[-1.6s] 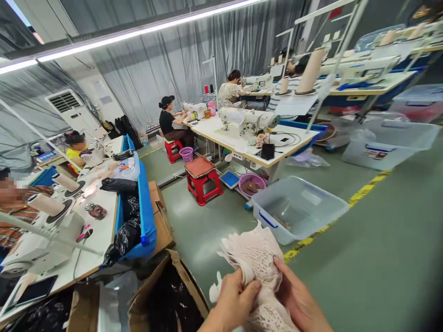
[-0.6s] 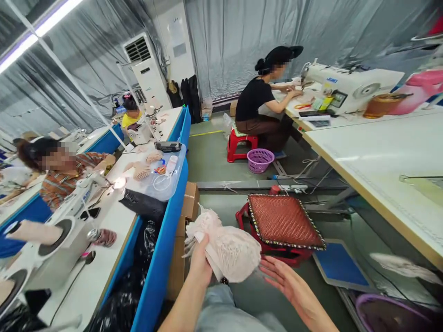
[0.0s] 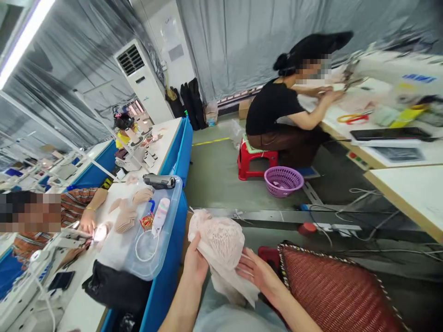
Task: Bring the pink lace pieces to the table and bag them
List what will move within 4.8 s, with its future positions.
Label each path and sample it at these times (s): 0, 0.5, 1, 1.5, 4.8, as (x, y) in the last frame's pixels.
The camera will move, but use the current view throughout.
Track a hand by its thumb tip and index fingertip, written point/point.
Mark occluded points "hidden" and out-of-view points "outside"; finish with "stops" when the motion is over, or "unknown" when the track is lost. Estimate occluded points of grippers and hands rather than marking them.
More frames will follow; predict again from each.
bundle of pink lace pieces: (220, 249) (211, 175) (203, 151) (217, 128) (321, 54)
left hand: (199, 234)/(204, 229) (195, 170)/(199, 169) (197, 146)/(198, 145) (210, 126)/(210, 129) (328, 47)/(331, 49)
right hand: (245, 251)/(238, 253) (228, 167)/(232, 172) (223, 148)/(225, 153) (229, 124)/(228, 130) (323, 79)/(322, 80)

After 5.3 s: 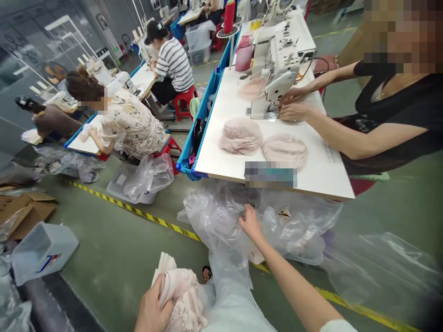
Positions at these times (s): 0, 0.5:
bundle of pink lace pieces: (180, 297) (186, 265)
clear plastic bag with lace and purple tag: (218, 226) (200, 221)
left hand: (167, 298)/(164, 277) (177, 272)/(181, 253)
right hand: (242, 215)/(241, 205) (195, 250)/(191, 250)

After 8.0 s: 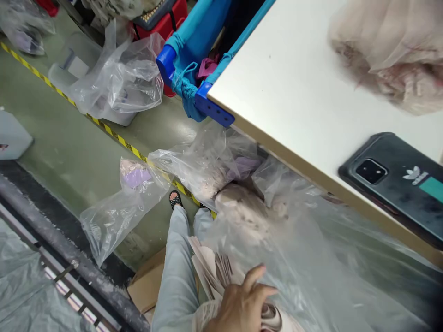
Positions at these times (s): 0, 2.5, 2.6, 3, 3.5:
bundle of pink lace pieces: (239, 295) (227, 292) outside hidden hidden
clear plastic bag with purple QR label: hidden hidden (301, 289) (332, 315) outside
left hand: outside/(276, 300) (217, 277)/(215, 251) (234, 320)/(235, 286) unknown

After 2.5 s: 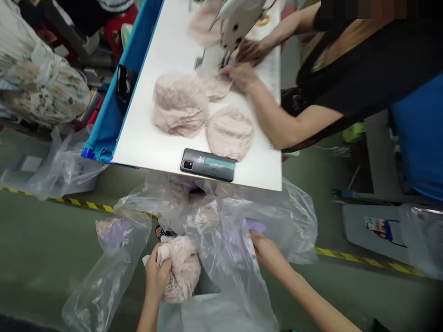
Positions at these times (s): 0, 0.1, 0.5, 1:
bundle of pink lace pieces: (179, 267) (183, 278) (212, 315) outside
clear plastic bag with purple QR label: hidden (231, 240) (234, 241) (250, 243)
left hand: (167, 260)/(167, 246) (167, 271)/(171, 254) outside/(213, 305) outside/(191, 301)

